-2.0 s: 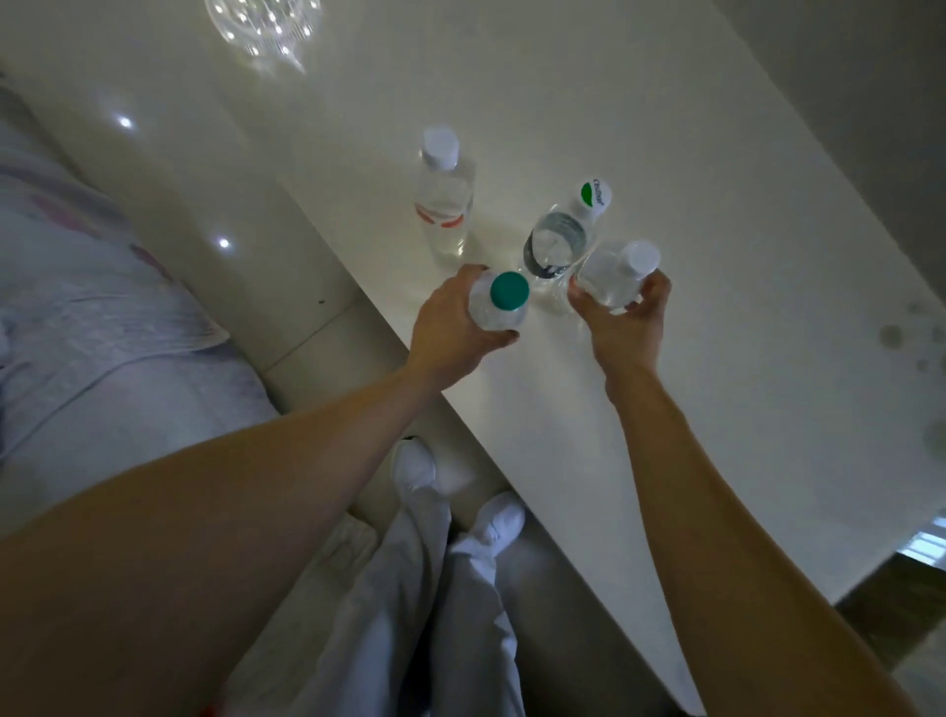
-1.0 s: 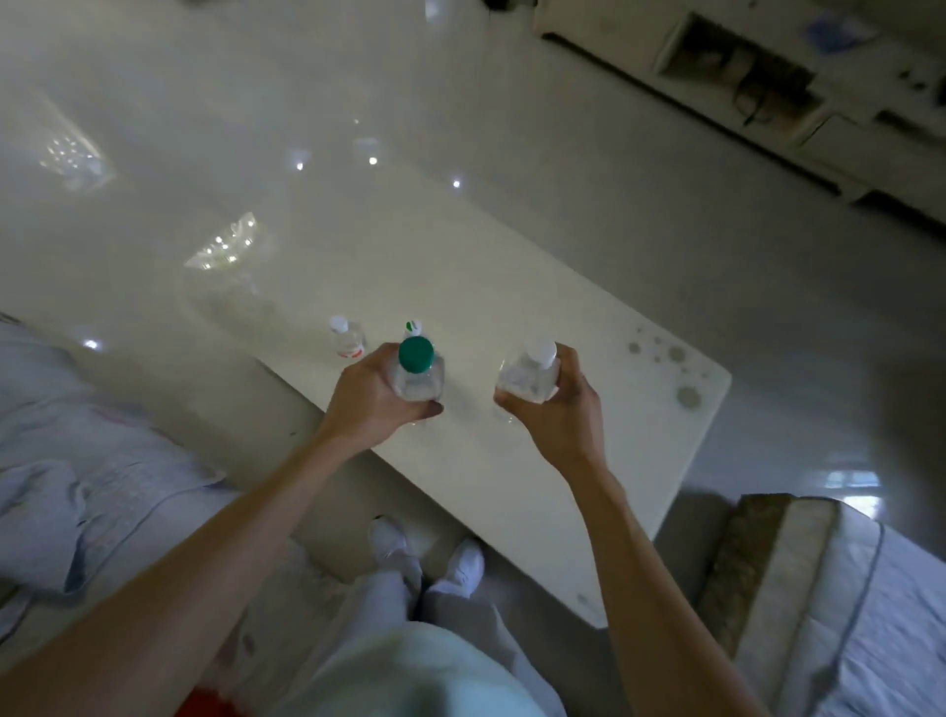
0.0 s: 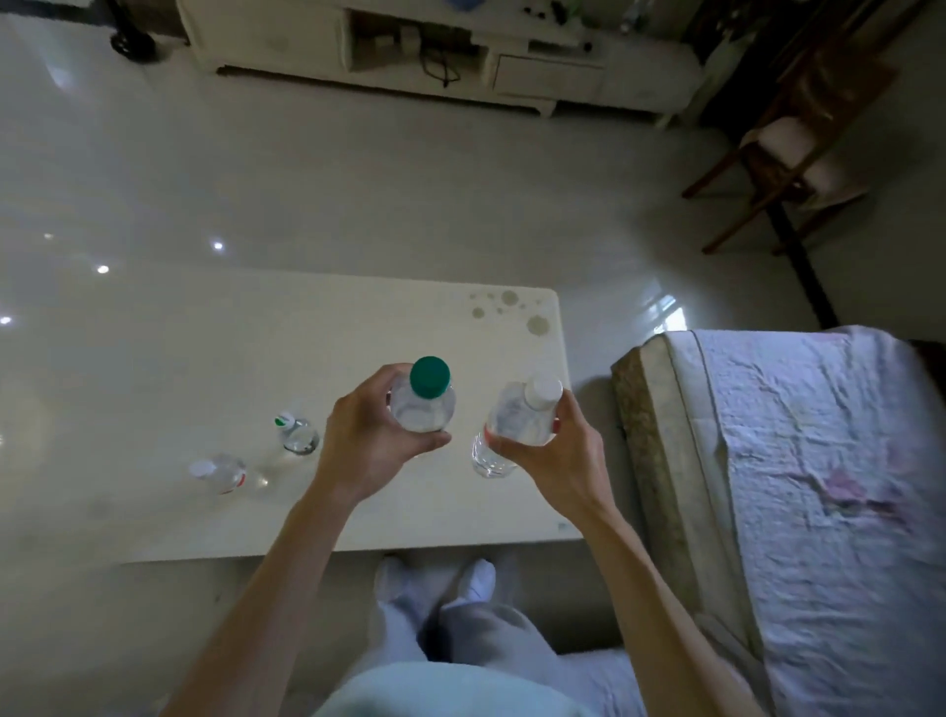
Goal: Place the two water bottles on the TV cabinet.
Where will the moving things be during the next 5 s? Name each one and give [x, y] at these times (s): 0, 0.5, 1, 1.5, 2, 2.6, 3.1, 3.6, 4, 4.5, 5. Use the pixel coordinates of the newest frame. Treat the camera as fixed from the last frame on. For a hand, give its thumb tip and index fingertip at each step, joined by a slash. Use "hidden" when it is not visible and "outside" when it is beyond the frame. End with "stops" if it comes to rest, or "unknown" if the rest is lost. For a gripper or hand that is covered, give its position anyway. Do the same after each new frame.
clear bottle with green cap: [423, 402] [594, 437] [798, 480] [883, 473] [907, 416] outside outside [835, 249] [789, 191] [768, 129] [761, 71]
clear bottle with white cap: [517, 423] [665, 458] [871, 511] outside outside outside outside [895, 262] [850, 205] [814, 137] [800, 82]
left hand: [452, 436]/[420, 373] [615, 484]/[596, 413] [822, 529]/[796, 469] [911, 517]/[881, 447] [926, 452]/[907, 396] outside/[945, 373] outside/[943, 337] [862, 271]/[826, 237] [813, 210]/[780, 180] [788, 145]/[760, 120] [782, 86]/[754, 67]
right hand: [488, 436]/[530, 388] [633, 470]/[683, 431] [840, 525]/[890, 479] [926, 528]/outside outside outside outside [880, 272]/[897, 242] [838, 213]/[853, 189] [805, 142]/[816, 121] [793, 87]/[803, 67]

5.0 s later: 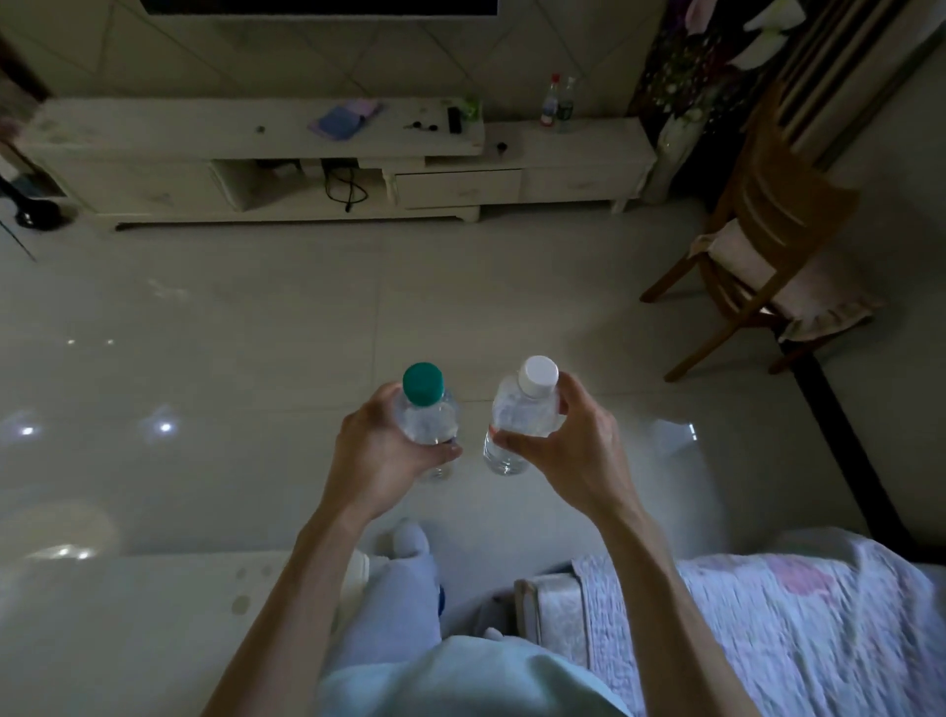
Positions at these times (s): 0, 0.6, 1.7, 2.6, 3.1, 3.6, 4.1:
clear bottle with green cap: [427, 414] [416, 217] [476, 56] outside outside outside outside
clear bottle with white cap: [522, 414] [483, 223] [527, 54] outside outside outside outside
left hand: [462, 447]/[427, 396] [434, 241]/[414, 209] [493, 70]/[474, 53] [475, 5]/outside outside outside outside
right hand: [494, 438]/[538, 371] [459, 244]/[502, 210] [511, 71]/[538, 46] [494, 2]/outside outside outside outside

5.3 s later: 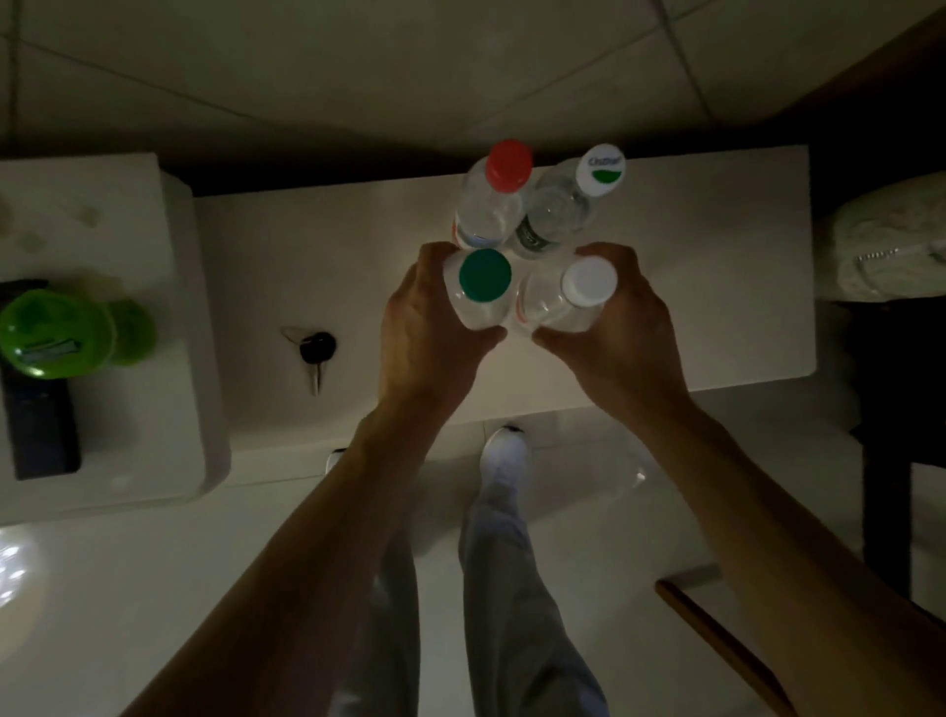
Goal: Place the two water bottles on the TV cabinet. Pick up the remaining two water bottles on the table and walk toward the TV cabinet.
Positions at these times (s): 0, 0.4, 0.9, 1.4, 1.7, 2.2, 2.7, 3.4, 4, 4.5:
left hand: [514, 328]/[461, 259] [514, 318]/[472, 251] [290, 300]/[278, 221] unknown
right hand: [525, 332]/[578, 255] [528, 309]/[574, 244] [594, 237]/[625, 129] unknown

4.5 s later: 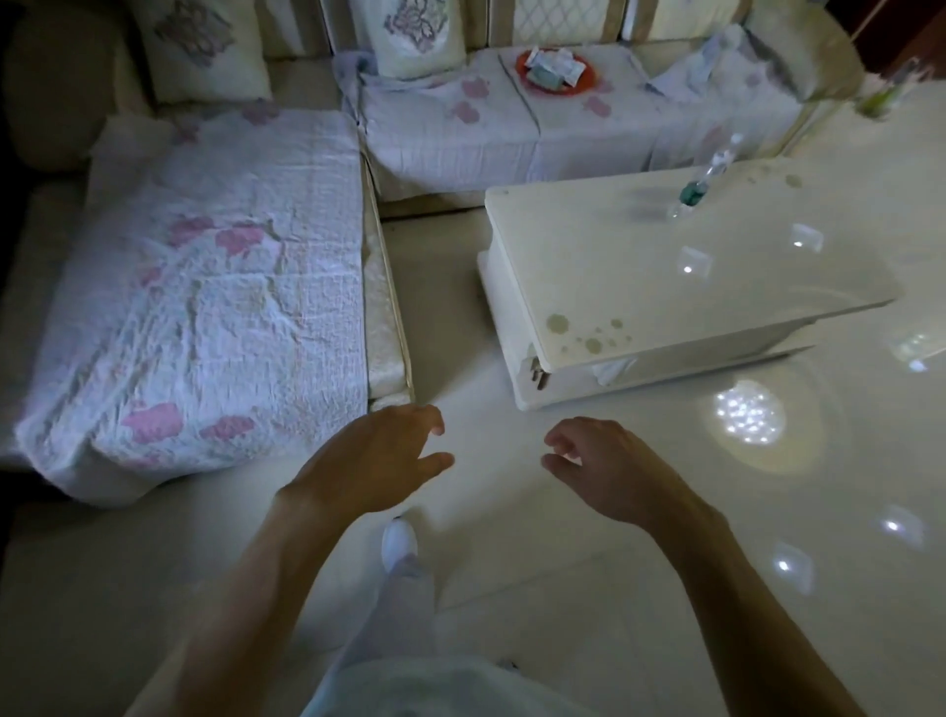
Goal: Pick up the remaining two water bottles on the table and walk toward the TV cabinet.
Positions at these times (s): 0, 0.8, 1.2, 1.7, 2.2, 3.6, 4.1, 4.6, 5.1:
left hand: [457, 453]/[444, 428] [429, 231]/[423, 226] [485, 145]/[476, 147] [447, 78]/[439, 85] [415, 1]/[407, 8] outside outside outside outside
right hand: [541, 452]/[543, 437] [512, 245]/[516, 250] [549, 150]/[546, 157] [506, 88]/[507, 95] [465, 21]/[467, 32] outside outside outside outside

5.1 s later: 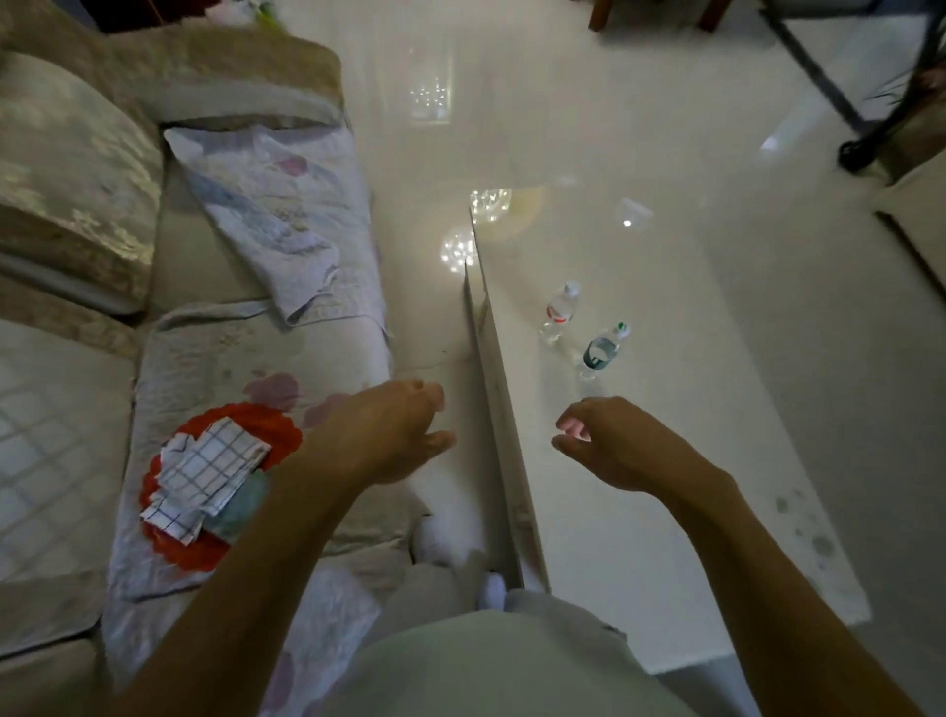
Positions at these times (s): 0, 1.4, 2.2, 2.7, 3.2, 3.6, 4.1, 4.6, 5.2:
white-capped bottle with red label: [560, 310] [560, 310] [560, 310] [560, 309] [585, 288] [623, 302] [684, 372] [733, 574] outside
green-label bottle with white-green cap: [603, 350] [603, 350] [603, 350] [607, 350] [635, 357] [688, 435] [663, 545] outside outside
left hand: [461, 431]/[448, 396] [562, 240]/[556, 233] [541, 293]/[555, 273] [559, 316]/[576, 294] [585, 297]/[601, 273] [626, 315]/[649, 287] [668, 375]/[718, 369] [717, 590]/[780, 592] outside
right hand: [549, 434]/[555, 425] [612, 268]/[611, 282] [581, 342]/[603, 353] [593, 332]/[620, 344] [627, 335]/[653, 353] [673, 403]/[718, 433] [663, 502]/[694, 549] outside outside

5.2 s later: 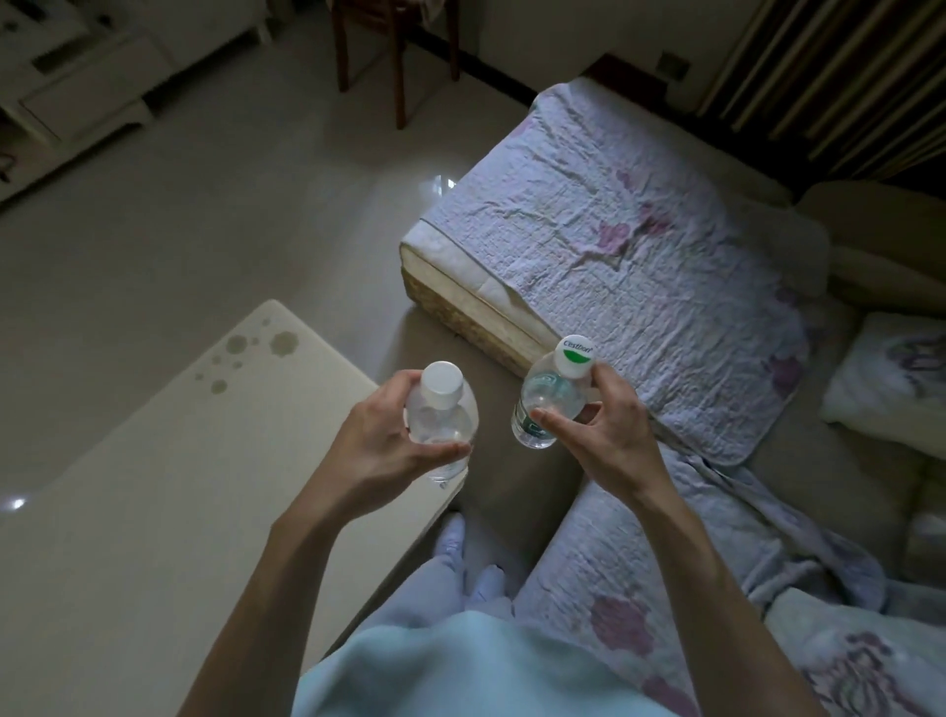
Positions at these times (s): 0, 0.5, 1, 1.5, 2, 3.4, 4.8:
white-capped bottle with red label: [442, 415] [462, 311] [482, 224] [453, 197] [309, 143] outside outside
green-label bottle with white-green cap: [551, 393] [552, 297] [568, 184] [503, 161] [389, 99] outside outside
left hand: [474, 442]/[441, 377] [488, 325]/[462, 275] [524, 221]/[471, 190] [492, 182]/[441, 174] [342, 125]/[294, 118] outside outside
right hand: [533, 408]/[564, 361] [538, 300]/[570, 261] [566, 189]/[570, 156] [503, 169]/[494, 126] [386, 105]/[380, 68] outside outside

